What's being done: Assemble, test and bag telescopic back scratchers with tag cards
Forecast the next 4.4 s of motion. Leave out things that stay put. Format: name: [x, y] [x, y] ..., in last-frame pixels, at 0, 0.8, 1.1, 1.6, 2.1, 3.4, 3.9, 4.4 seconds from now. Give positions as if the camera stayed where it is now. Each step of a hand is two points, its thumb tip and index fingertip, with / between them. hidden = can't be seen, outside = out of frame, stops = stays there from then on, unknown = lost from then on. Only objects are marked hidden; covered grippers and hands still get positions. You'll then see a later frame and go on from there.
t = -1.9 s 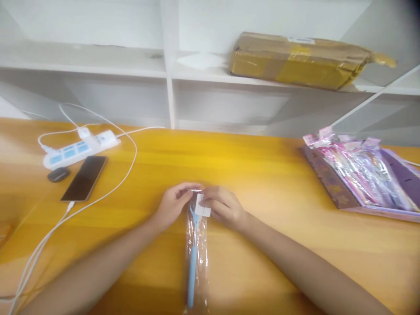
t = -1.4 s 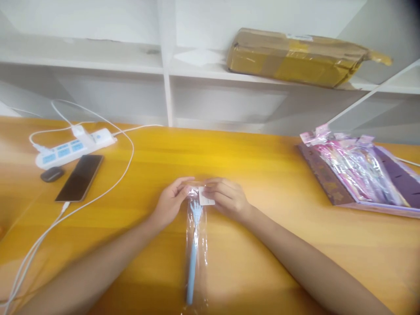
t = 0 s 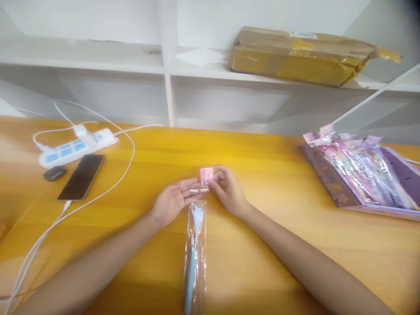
blue back scratcher in clear bag: [194, 254] [196, 256] [196, 257] [196, 253] [197, 252] [198, 254] [202, 244] [367, 131]
pink tag card: [207, 176] [202, 189] [202, 193] [199, 193] [197, 193] [199, 193] [194, 185] [352, 91]
left hand: [182, 182]/[198, 180] [188, 191]/[201, 183] [186, 193]/[201, 183] [187, 196]/[198, 179] [198, 196]/[189, 170] [198, 194]/[199, 195] [192, 187]/[191, 185] [199, 198]/[200, 202]
right hand: [209, 180]/[212, 169] [211, 186]/[201, 178] [211, 187]/[203, 187] [212, 193]/[199, 186] [204, 191]/[203, 172] [201, 195]/[200, 195] [199, 226]/[202, 201] [364, 144]/[360, 133]

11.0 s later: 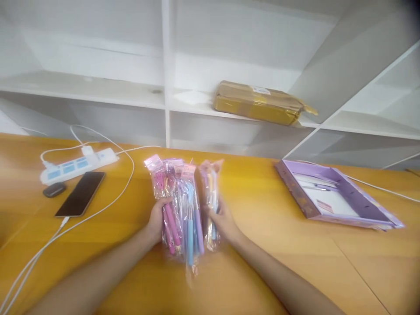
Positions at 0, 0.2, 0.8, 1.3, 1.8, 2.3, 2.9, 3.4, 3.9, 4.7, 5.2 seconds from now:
bunch of bagged back scratchers: [185, 208] [184, 201] [181, 203] [183, 203] [189, 204] [184, 202] [178, 199] [176, 195] [164, 191] [161, 187] [161, 187]
pink back scratcher claw with metal shaft: hidden hidden hidden hidden [229, 192] [226, 209] [216, 207] [229, 194] [227, 199] [212, 250] [214, 255]
pink handle grip: hidden hidden hidden hidden hidden [224, 231] [215, 233] [227, 218] [237, 222] [206, 299] [204, 293]
clear plastic bag: hidden hidden hidden hidden hidden [225, 215] [215, 215] [229, 200] [230, 203] [213, 264] [213, 265]
purple and white tag card: hidden hidden hidden [223, 180] [223, 180] [226, 179] [216, 177] [230, 163] [213, 163] [212, 205] [219, 213]
right hand: [201, 208]/[204, 195] [205, 209]/[205, 191] [206, 213]/[209, 192] [203, 220]/[192, 210] [217, 212]/[208, 211] [219, 197]/[230, 208] [213, 198]/[222, 207] [229, 184]/[222, 194] [227, 189]/[227, 186] [241, 215]/[242, 216] [229, 219]/[227, 212]

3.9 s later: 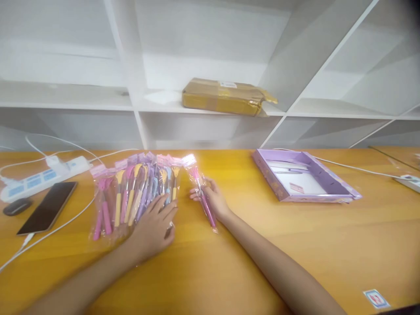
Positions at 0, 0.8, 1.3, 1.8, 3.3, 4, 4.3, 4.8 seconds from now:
pink back scratcher claw with metal shaft: [201, 194] [184, 246] [186, 250] [188, 255] [187, 255] [178, 225] [184, 229] [183, 201]
pink handle grip: [209, 215] [175, 294] [172, 289] [175, 291] [169, 290] [174, 257] [172, 263] [181, 227]
clear plastic bag: [203, 198] [183, 260] [183, 260] [185, 261] [183, 261] [178, 233] [180, 242] [183, 210]
purple and white tag card: [190, 161] [189, 202] [196, 207] [196, 211] [200, 211] [200, 230] [202, 240] [202, 240]
left hand: [174, 226]/[180, 211] [192, 219]/[192, 218] [195, 219]/[198, 222] [197, 223]/[198, 232] [197, 227]/[201, 226] [179, 200]/[180, 193] [188, 205]/[190, 200] [185, 179]/[184, 175]
right hand: [200, 184]/[202, 182] [212, 208]/[213, 209] [202, 213]/[201, 207] [201, 216]/[201, 212] [206, 207]/[208, 212] [205, 230]/[210, 227] [205, 229]/[210, 227] [208, 235]/[214, 231]

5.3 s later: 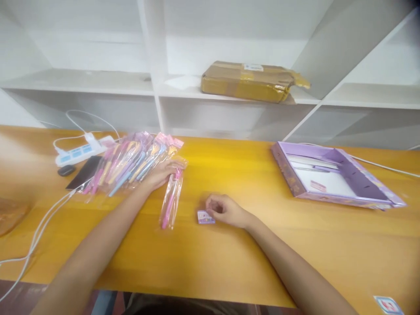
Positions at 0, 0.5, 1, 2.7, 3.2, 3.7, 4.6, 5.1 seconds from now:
pink back scratcher claw with metal shaft: [175, 191] [187, 192] [196, 200] [228, 194] [224, 184] [219, 177] [207, 167] [212, 170]
pink handle grip: [168, 214] [187, 218] [188, 231] [204, 209] [203, 206] [200, 204] [196, 191] [199, 193]
clear plastic bag: [173, 198] [188, 200] [193, 211] [282, 133] [295, 131] [257, 168] [259, 164] [259, 164]
left hand: [179, 170]/[181, 164] [188, 174]/[189, 165] [196, 179]/[197, 172] [203, 205]/[205, 217] [201, 196]/[195, 213] [199, 192]/[194, 212] [196, 189]/[200, 198] [198, 192]/[194, 205]
right hand: [206, 211]/[210, 212] [204, 192]/[206, 197] [194, 199]/[196, 204] [320, 122]/[296, 133] [298, 120]/[295, 116] [261, 170]/[271, 172] [205, 181]/[212, 190] [197, 176]/[212, 185]

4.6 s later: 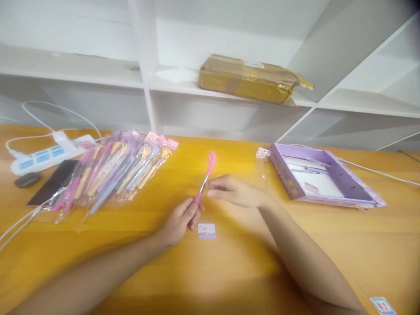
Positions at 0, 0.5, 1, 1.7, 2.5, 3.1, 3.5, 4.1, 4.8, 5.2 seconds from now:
pink back scratcher claw with metal shaft: [207, 175] [214, 178] [215, 179] [214, 210] [205, 234] [213, 259] [234, 202] [223, 171] [216, 167] [214, 172]
pink handle grip: [196, 203] [203, 204] [206, 206] [187, 206] [183, 205] [158, 185] [158, 149] [183, 162] [194, 173] [194, 173]
left hand: [197, 202]/[201, 211] [199, 205]/[194, 220] [200, 207]/[197, 222] [189, 208]/[183, 213] [187, 196]/[174, 202] [162, 177]/[150, 183] [161, 161]/[164, 157] [178, 183]/[189, 175] [180, 186]/[191, 171] [172, 179]/[182, 170]
right hand: [210, 196]/[216, 203] [198, 186]/[215, 197] [201, 186]/[216, 194] [191, 210]/[205, 218] [181, 224]/[189, 227] [183, 270]/[199, 263] [240, 191]/[207, 204] [227, 154]/[223, 169] [213, 164]/[216, 158] [215, 167]/[214, 165]

